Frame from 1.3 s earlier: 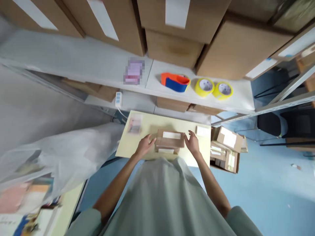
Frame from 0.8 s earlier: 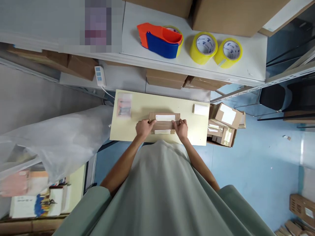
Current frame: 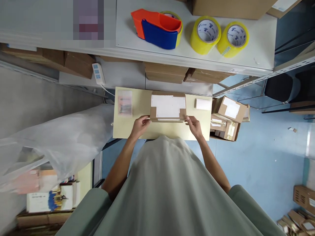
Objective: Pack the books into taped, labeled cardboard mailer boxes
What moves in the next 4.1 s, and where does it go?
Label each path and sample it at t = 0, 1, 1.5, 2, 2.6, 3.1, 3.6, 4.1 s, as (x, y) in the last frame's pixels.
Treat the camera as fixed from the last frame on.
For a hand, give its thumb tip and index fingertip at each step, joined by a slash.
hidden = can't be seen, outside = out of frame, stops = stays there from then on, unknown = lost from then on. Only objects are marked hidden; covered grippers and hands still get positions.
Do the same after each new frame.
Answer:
small cardboard box with white labels: (168, 108) (164, 110) (165, 113) (164, 117) (162, 117) (161, 119) (165, 116) (166, 118)
left hand: (152, 120)/(152, 118) (144, 110)/(146, 110) (151, 119)/(148, 120) (156, 126)/(145, 113) (145, 119)/(140, 112) (156, 126)/(149, 114) (154, 125)/(150, 114) (127, 110)/(122, 107)
right hand: (186, 118)/(182, 118) (186, 113)/(181, 115) (183, 116)/(179, 121) (169, 124)/(178, 119) (185, 121)/(188, 114) (176, 124)/(177, 116) (178, 126)/(179, 116) (173, 126)/(177, 121)

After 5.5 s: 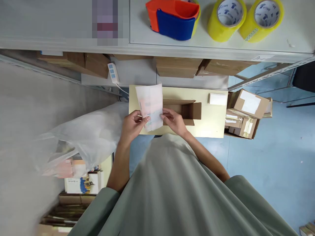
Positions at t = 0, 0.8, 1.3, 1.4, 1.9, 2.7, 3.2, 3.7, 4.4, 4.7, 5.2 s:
small book in translucent wrap: (150, 107) (179, 103) (176, 108) (176, 110) (175, 113) (177, 110) (177, 110) hidden hidden hidden hidden
left hand: (149, 118)/(146, 116) (182, 113)/(185, 104) (170, 109)/(173, 105) (169, 110)/(173, 106) (168, 113)/(173, 109) (160, 116)/(157, 108) (167, 117)/(165, 108) (164, 113)/(167, 105) (162, 115)/(164, 113) stops
right hand: (161, 115)/(160, 110) (190, 113)/(185, 110) (186, 108)/(179, 106) (185, 110)/(179, 108) (182, 113)/(177, 112) (198, 116)/(198, 112) (187, 116)/(188, 113) (190, 113)/(192, 105) (191, 115)/(190, 116) stops

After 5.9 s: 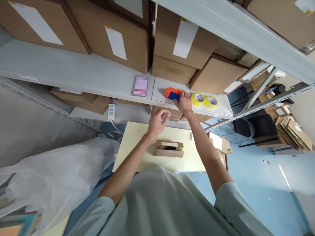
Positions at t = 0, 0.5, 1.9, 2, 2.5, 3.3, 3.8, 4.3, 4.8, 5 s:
orange and blue tape dispenser: (174, 94) (171, 108) (162, 155) (166, 155) (166, 145) (160, 146) (159, 148) (179, 148) stops
left hand: (169, 115)/(169, 115) (148, 129)/(151, 129) (147, 148)/(148, 152) (146, 147)/(147, 151) (153, 146)/(152, 149) (157, 151)/(157, 147) (160, 153)/(163, 146) (160, 153)/(162, 147) (158, 154)/(161, 148) (158, 154)/(159, 146)
right hand: (176, 99)/(179, 93) (167, 113)/(174, 108) (160, 157)/(171, 155) (162, 156)/(174, 156) (161, 145)/(175, 147) (156, 146)/(169, 148) (154, 149)/(167, 150) (174, 148)/(186, 149) (179, 150)/(184, 148) (179, 150)/(181, 147)

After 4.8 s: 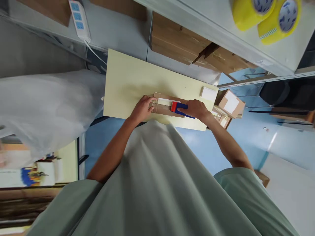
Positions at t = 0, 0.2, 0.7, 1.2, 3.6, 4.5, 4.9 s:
small cardboard box with white labels: (167, 105) (169, 105) (170, 105) (170, 106) (161, 95) (149, 91) (150, 90)
orange and blue tape dispenser: (182, 109) (180, 109) (180, 108) (194, 112) (189, 103) (171, 112) (169, 121)
left hand: (151, 107)/(156, 101) (151, 108)/(153, 98) (157, 102)/(153, 104) (156, 102)/(152, 102) (144, 101)/(143, 97) (134, 100)/(131, 98) (138, 109)/(134, 101)
right hand: (179, 109)/(185, 108) (179, 109)/(182, 105) (179, 108)/(181, 106) (191, 113)/(196, 113) (189, 102)/(185, 108) (170, 111)/(169, 114) (167, 124)/(171, 124)

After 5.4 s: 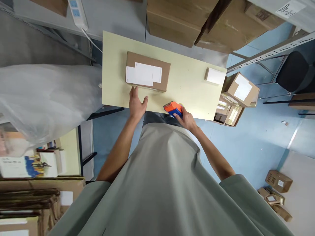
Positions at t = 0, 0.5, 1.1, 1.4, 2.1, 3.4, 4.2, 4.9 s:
orange and blue tape dispenser: (174, 109) (178, 112) (177, 112) (179, 111) (182, 110) (182, 116) (194, 100) (192, 101)
left hand: (149, 96)/(140, 86) (169, 110)/(171, 107) (164, 111)/(165, 105) (170, 113)/(170, 108) (174, 111)/(172, 109) (172, 112)/(169, 115) (154, 92)/(152, 95) (150, 90)/(143, 89)
right hand: (173, 113)/(179, 106) (175, 117)/(180, 111) (176, 118)/(180, 108) (177, 117)/(180, 108) (180, 117)/(182, 108) (182, 121)/(184, 113) (191, 104)/(197, 99) (188, 105)/(194, 101)

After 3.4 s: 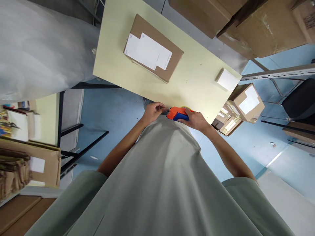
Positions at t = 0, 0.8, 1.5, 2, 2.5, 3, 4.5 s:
small cardboard box with white labels: (154, 49) (154, 49) (154, 49) (154, 50) (164, 60) (167, 61) (160, 77)
orange and blue tape dispenser: (179, 114) (197, 101) (194, 101) (195, 101) (183, 103) (181, 99) (161, 99)
left hand: (170, 107)/(166, 110) (156, 79)/(153, 81) (152, 75)/(146, 71) (162, 60)/(159, 68) (160, 78)/(154, 65) (177, 78)/(157, 58) (177, 85)/(163, 61)
right hand: (177, 119)/(182, 111) (192, 104)/(200, 101) (190, 104)/(197, 102) (190, 104)/(195, 103) (178, 107)/(183, 103) (176, 104)/(181, 100) (161, 102)/(159, 100)

